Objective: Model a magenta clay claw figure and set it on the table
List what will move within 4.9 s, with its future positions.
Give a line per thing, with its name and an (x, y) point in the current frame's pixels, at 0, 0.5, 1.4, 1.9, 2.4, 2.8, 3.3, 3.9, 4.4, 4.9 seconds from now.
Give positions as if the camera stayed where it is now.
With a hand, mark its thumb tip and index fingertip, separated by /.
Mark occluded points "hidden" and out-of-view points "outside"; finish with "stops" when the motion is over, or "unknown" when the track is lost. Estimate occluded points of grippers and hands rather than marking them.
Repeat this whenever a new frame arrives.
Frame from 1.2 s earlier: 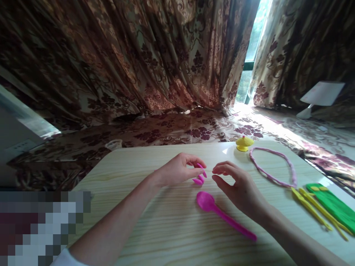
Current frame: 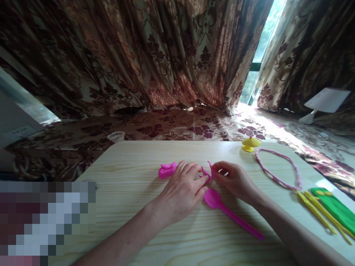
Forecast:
thin magenta clay strip: (212, 171) (212, 171) (217, 179) (219, 181) (220, 183) (219, 185) (217, 177) (238, 191) (241, 191) (244, 191)
left hand: (207, 186)/(211, 181) (209, 187)/(213, 180) (209, 179)/(213, 176) (211, 181)/(213, 173) (214, 183)/(217, 178) (213, 183)/(218, 182) (210, 177)/(214, 176) (236, 187)/(241, 185) (223, 172)/(262, 177) (227, 175)/(269, 179)
right hand: (217, 173)/(212, 173) (217, 173)/(213, 174) (226, 184)/(220, 182) (224, 185)/(219, 183) (221, 188)/(218, 186) (221, 189)/(216, 186) (226, 181)/(220, 179) (237, 174)/(226, 153) (231, 173)/(230, 149) (232, 171)/(233, 145)

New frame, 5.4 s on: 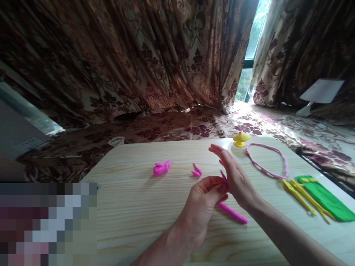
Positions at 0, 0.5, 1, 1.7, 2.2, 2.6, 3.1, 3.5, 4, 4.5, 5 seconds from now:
thin magenta clay strip: (225, 180) (184, 234) (178, 236) (180, 231) (182, 241) (180, 248) (186, 248) (182, 246) (181, 244) (186, 229) (197, 226)
left hand: (229, 184)/(231, 183) (171, 245)/(183, 236) (169, 247)/(176, 231) (157, 245)/(164, 222) (167, 247)/(174, 230) (173, 253)/(180, 249) (173, 256)/(183, 255) (173, 254)/(182, 246) (174, 252)/(182, 244) (183, 234)/(186, 229) (205, 232)/(207, 230)
right hand: (225, 152)/(213, 144) outside/(191, 258) outside/(180, 256) outside/(179, 242) outside/(178, 262) outside outside outside outside/(198, 262) outside/(222, 253) (218, 248)/(213, 247)

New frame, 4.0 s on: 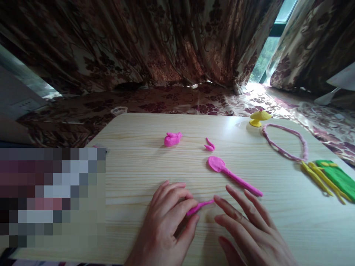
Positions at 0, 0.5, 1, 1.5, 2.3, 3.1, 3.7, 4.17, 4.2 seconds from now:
thin magenta clay strip: (200, 205) (209, 193) (225, 191) (229, 178) (214, 126) (214, 133) stops
left hand: (192, 212)/(202, 206) (207, 197)/(208, 194) (235, 197)/(234, 196) (226, 187)/(227, 173) (198, 139)/(207, 139) (212, 150)/(218, 146) (213, 153)/(218, 143) stops
right hand: (226, 231)/(218, 221) (252, 231)/(246, 217) (248, 212)/(246, 211) (246, 190)/(239, 175) (217, 130)/(214, 132) (217, 136)/(216, 141) (218, 139)/(215, 141) (219, 139)/(218, 143) (219, 139)/(218, 143)

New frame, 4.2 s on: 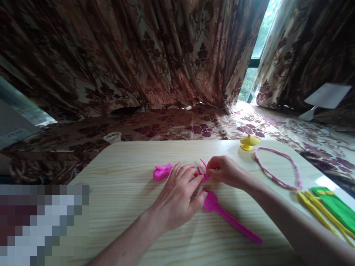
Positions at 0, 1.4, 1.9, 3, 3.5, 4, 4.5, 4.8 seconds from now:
left hand: (204, 193)/(209, 179) (199, 183)/(204, 181) (201, 185)/(205, 183) (198, 181)/(204, 175) (194, 163)/(198, 163) (199, 170)/(199, 173) (193, 169)/(199, 171) (195, 169)/(199, 173)
right hand: (211, 172)/(210, 175) (208, 174)/(211, 178) (208, 175)/(210, 180) (202, 168)/(203, 172) (207, 171)/(206, 175) stops

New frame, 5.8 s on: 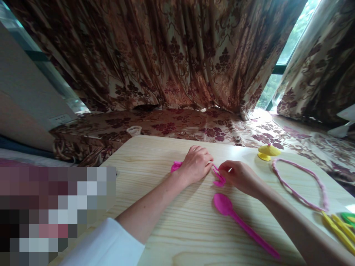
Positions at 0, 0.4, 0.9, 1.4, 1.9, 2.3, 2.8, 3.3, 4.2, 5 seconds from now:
thin magenta clay strip: (217, 171) (221, 175) (217, 174) (215, 174) (215, 175) (216, 176) (218, 178) (217, 177) (218, 176) (215, 173)
left hand: (214, 165)/(213, 163) (214, 177)/(217, 177) (211, 176)/(216, 172) (207, 175)/(213, 172) (206, 174)/(212, 169) (208, 180)/(215, 178) (213, 181)/(217, 179) (215, 182)/(218, 183) (212, 174)/(215, 175) (212, 169)/(211, 172)
right hand: (223, 171)/(221, 176) (232, 175)/(226, 174) (223, 177)/(222, 158) (218, 171)/(222, 178) (218, 172)/(216, 175) (219, 174)/(218, 177) (222, 174)/(220, 178) (222, 175)/(221, 174) (223, 171)/(219, 172) (219, 175)/(216, 179)

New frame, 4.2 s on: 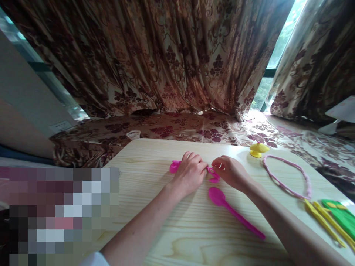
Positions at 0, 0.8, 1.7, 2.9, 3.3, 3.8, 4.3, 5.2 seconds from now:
magenta clay lump: (175, 167) (175, 167) (178, 167) (209, 179) (215, 177) (217, 174) (216, 172) (179, 161)
small magenta clay bit: hidden hidden hidden hidden hidden hidden (225, 174) (231, 167)
left hand: (206, 170)/(209, 170) (207, 166)/(206, 169) (184, 154)/(185, 155) (213, 173)/(222, 173) (223, 187)/(217, 160) (221, 184)/(225, 174) (221, 179)/(221, 174) (182, 164)/(179, 153)
right hand: (217, 167)/(214, 169) (213, 171)/(211, 175) (220, 163)/(215, 164) (223, 183)/(216, 177) (226, 182)/(219, 170) (227, 174)/(224, 173) (224, 180)/(222, 174) (235, 166)/(228, 165)

